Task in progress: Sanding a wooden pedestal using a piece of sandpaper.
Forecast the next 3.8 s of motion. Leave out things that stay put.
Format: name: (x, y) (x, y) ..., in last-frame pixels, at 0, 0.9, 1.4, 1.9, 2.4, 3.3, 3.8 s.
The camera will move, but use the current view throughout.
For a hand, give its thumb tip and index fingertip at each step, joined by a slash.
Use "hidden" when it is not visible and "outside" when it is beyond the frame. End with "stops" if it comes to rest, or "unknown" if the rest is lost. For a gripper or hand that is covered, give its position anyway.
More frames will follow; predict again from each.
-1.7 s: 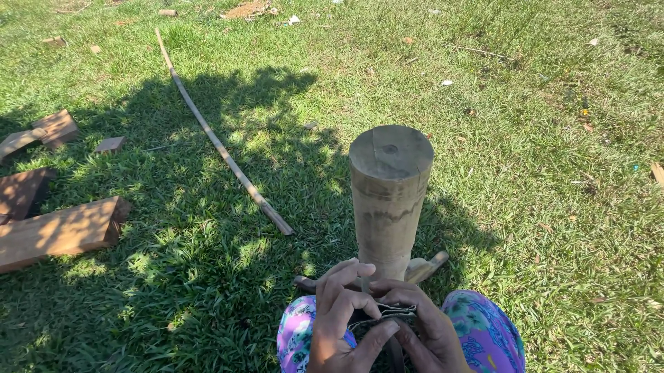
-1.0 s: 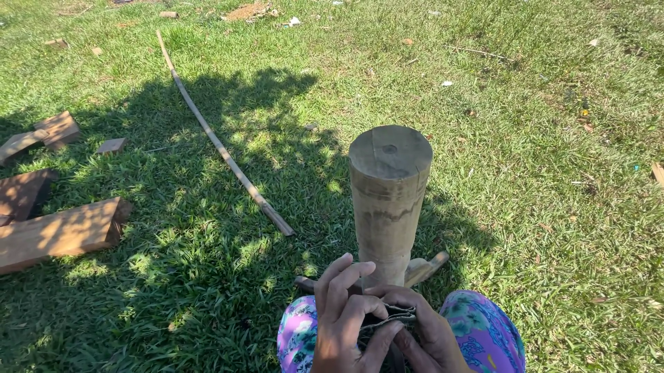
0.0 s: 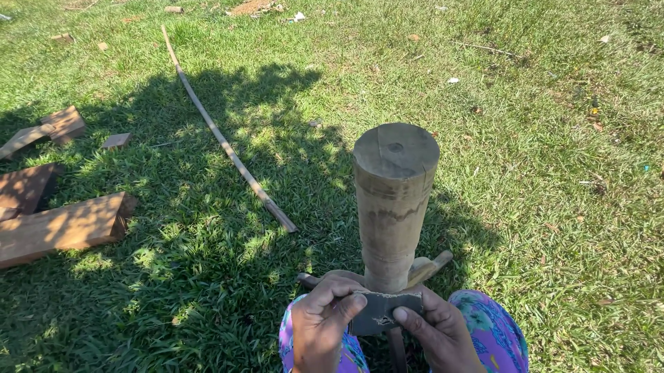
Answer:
folded dark sandpaper: (382, 313) (382, 311) (382, 312) (384, 306) (386, 300) stops
left hand: (365, 302)/(363, 293) (359, 278)/(363, 277) (383, 311)/(386, 286) (382, 308)/(388, 299) (372, 298)/(377, 292) (400, 334)/(403, 327) (372, 323)/(354, 271)
right hand: (402, 312)/(392, 307) (409, 301)/(392, 297) (404, 303)/(393, 301) (404, 295)/(404, 292) (412, 292)/(412, 286) (413, 303)/(414, 260) (414, 298)/(422, 264)

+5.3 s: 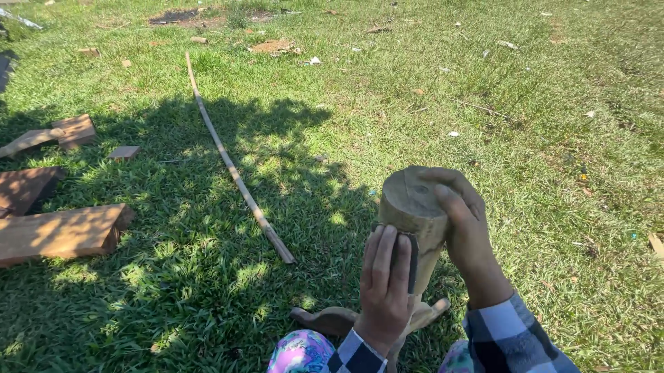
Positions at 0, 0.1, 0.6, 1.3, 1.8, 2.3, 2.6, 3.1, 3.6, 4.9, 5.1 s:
folded dark sandpaper: (405, 259) (399, 267) (400, 268) (401, 240) (406, 246) (403, 243) (397, 258) (395, 253) (408, 252) (410, 240) (399, 269)
wooden pedestal with curved feet: (421, 259) (419, 258) (417, 264) (418, 260) (419, 264) (419, 262) (416, 261) (411, 273) (421, 279) (418, 270) (417, 268)
left hand: (410, 265)/(405, 237) (412, 278)/(403, 246) (411, 274)/(408, 249) (414, 243)/(410, 220) (419, 253)/(418, 229) (418, 248)/(415, 225) (405, 266)/(407, 246) (403, 277)/(419, 258) (413, 276)/(429, 253) (411, 257)/(427, 235) (404, 281)/(414, 261)
right hand: (442, 191)/(423, 177) (445, 190)/(422, 176) (444, 195)/(422, 182) (448, 193)/(423, 180) (445, 194)/(421, 182) (445, 195)/(421, 183) (443, 194)/(418, 182) (449, 188)/(414, 188) (458, 191)/(421, 189) stops

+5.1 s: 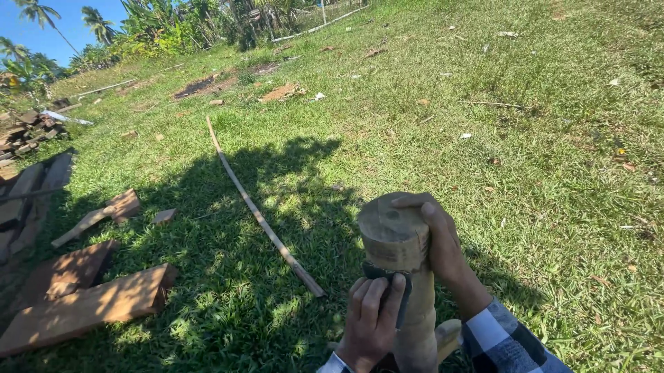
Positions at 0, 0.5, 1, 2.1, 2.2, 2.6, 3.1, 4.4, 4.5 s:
folded dark sandpaper: (389, 288) (382, 297) (343, 272) (359, 270) (361, 271) (366, 288) (380, 281) (387, 292) (383, 277)
wooden pedestal with curved feet: (411, 284) (403, 285) (392, 282) (394, 279) (395, 280) (396, 281) (400, 280) (408, 286) (408, 286)
left hand: (398, 300)/(400, 278) (391, 299)/(382, 278) (351, 265)/(350, 248) (366, 282)/(355, 247) (369, 282)/(356, 247) (383, 295)/(365, 269) (381, 288)/(379, 255) (391, 293)/(390, 273) (387, 280)/(388, 256)

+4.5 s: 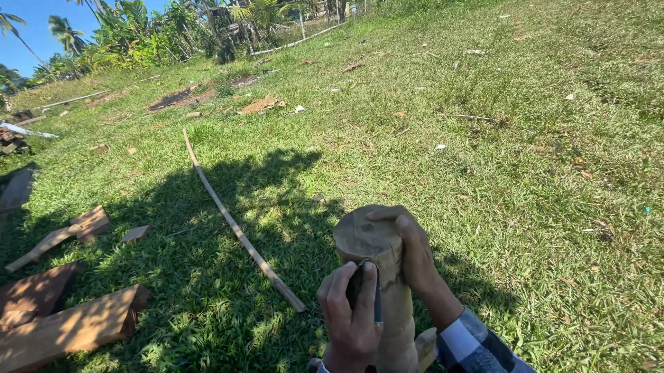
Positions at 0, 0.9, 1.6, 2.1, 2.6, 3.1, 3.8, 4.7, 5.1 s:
folded dark sandpaper: (365, 288) (371, 307) (361, 278) (366, 287) (351, 281) (332, 277) (321, 301) (329, 297) (337, 285)
wooden pedestal with curved feet: (390, 295) (389, 296) (384, 293) (386, 293) (379, 292) (375, 276) (360, 278) (364, 276) (368, 266)
left hand: (369, 291)/(369, 266) (373, 305)/(373, 286) (367, 277)/(365, 254) (372, 289)/(373, 268) (363, 283)/(356, 259) (349, 285)/(329, 260) (331, 312)/(315, 281) (335, 295)/(323, 274) (346, 285)/(336, 264)

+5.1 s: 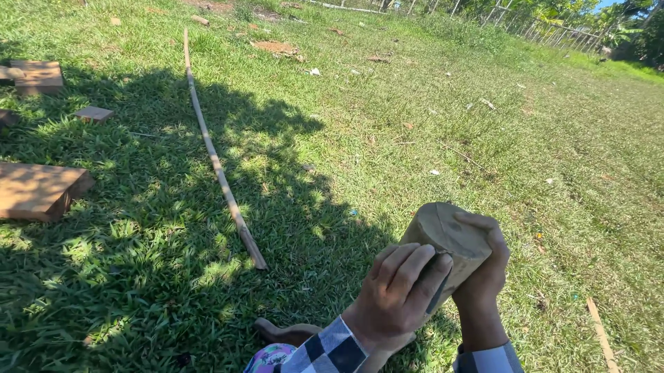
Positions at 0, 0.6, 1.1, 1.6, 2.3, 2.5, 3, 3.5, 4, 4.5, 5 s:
folded dark sandpaper: (436, 280) (446, 306) outside outside (373, 368) (465, 336) (473, 332) (503, 326) (519, 326) (505, 346) (521, 333)
wooden pedestal with curved feet: (440, 269) (435, 269) (405, 305) (399, 305) (419, 306) (425, 306) (433, 312) (436, 314) (439, 319) (431, 290) (435, 293)
left hand: (441, 284)/(448, 259) (455, 337)/(453, 291) (341, 368)/(346, 353) (345, 367)/(345, 352) (375, 363)/(387, 350) (457, 330)/(480, 310) (462, 331)/(486, 309) (493, 327)/(516, 297) (507, 326)/(528, 296) (489, 343)/(509, 315) (502, 330)/(524, 298)
right hand: (496, 232)/(468, 221) (499, 236)/(460, 226) (422, 355)/(425, 298) (386, 345)/(394, 309) (403, 334)/(424, 305) (405, 337)/(420, 307) (414, 338)/(422, 308) (409, 340)/(421, 312) (414, 340)/(425, 309) (412, 338)/(421, 311) (415, 338)/(419, 309)

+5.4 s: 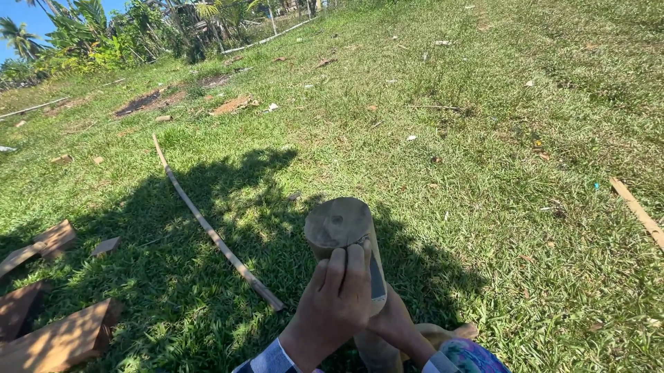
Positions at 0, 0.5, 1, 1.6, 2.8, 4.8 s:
folded dark sandpaper: (373, 274) (363, 280) (350, 294) (330, 285) (336, 300) (299, 298)
wooden pedestal with curved feet: (369, 263) (375, 277) (370, 273) (377, 256) (371, 264) (382, 260)
left hand: (360, 278)/(362, 245) (349, 281)/(352, 251) (344, 294)/(342, 268) (339, 285)/(320, 259) (338, 296)/(332, 275) (308, 300)/(292, 272)
right hand: (354, 314)/(362, 281) (355, 316)/(362, 281) (354, 314)/(362, 284) (358, 302)/(365, 282) (360, 312)/(365, 289) (376, 350)/(381, 319)

